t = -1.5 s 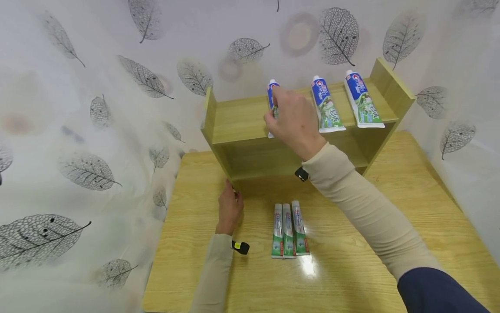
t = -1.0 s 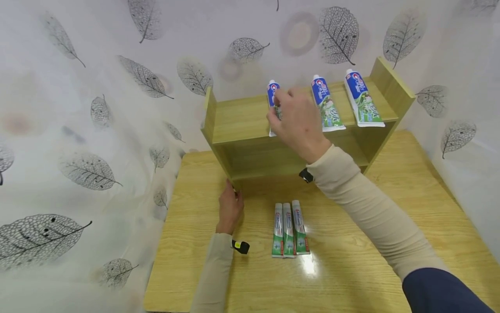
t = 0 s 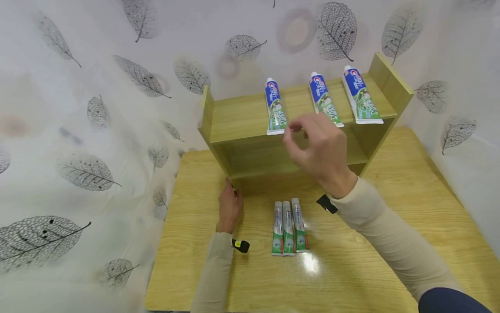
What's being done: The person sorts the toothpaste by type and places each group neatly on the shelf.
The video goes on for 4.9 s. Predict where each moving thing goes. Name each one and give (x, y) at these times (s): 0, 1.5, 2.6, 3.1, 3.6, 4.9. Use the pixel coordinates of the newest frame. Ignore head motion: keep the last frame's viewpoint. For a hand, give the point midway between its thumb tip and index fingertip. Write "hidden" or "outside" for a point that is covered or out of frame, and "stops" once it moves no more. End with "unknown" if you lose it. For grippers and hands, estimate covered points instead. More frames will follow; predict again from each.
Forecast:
silver and green toothpaste tube: (299, 226) (299, 226) (299, 226) (298, 225) (298, 224) (314, 217)
right hand: (290, 128) (295, 191) (294, 225) (297, 229) (298, 234) (315, 226)

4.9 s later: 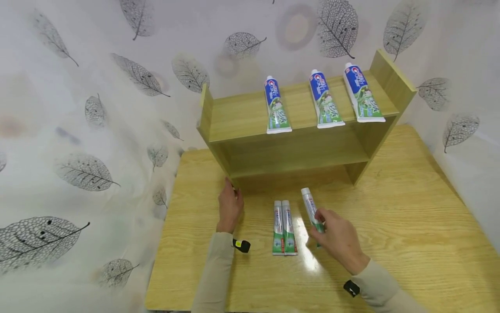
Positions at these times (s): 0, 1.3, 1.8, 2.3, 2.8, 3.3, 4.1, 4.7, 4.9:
silver and green toothpaste tube: (315, 217) (341, 173) (343, 152) (342, 145) stops
right hand: (315, 225) (343, 178) (344, 157) (342, 147) (342, 147) (340, 145) (328, 161) (304, 189) (297, 198)

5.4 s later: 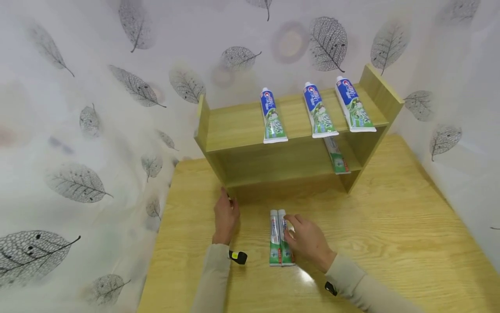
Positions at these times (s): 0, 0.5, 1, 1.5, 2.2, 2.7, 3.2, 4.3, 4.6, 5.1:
silver and green toothpaste tube: (285, 238) (286, 238) (285, 238) (285, 237) (286, 237) (287, 236) (292, 227) (306, 197) (308, 187) (308, 170)
right hand: (285, 225) (284, 238) (283, 241) (284, 244) (286, 246) (289, 244) (294, 235) (307, 205) (308, 195) (308, 177)

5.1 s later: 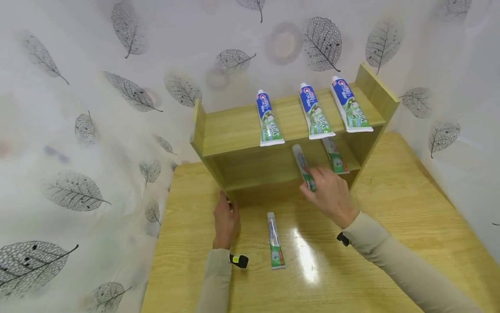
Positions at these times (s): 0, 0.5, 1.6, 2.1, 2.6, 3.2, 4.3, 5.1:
silver and green toothpaste tube: (306, 171) (306, 164) stops
right hand: (307, 178) (305, 169) (302, 163) (304, 165) (295, 179) (283, 203) (277, 229) (274, 242)

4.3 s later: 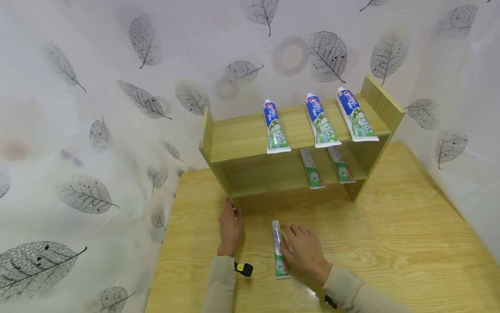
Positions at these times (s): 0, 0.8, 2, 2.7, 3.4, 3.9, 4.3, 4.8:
silver and green toothpaste tube: (278, 250) (279, 249) (279, 248) (287, 231) (288, 208) (288, 193) (286, 185) (281, 175)
right hand: (282, 237) (279, 250) (277, 247) (284, 231) (286, 209) (286, 193) (284, 185) (281, 179)

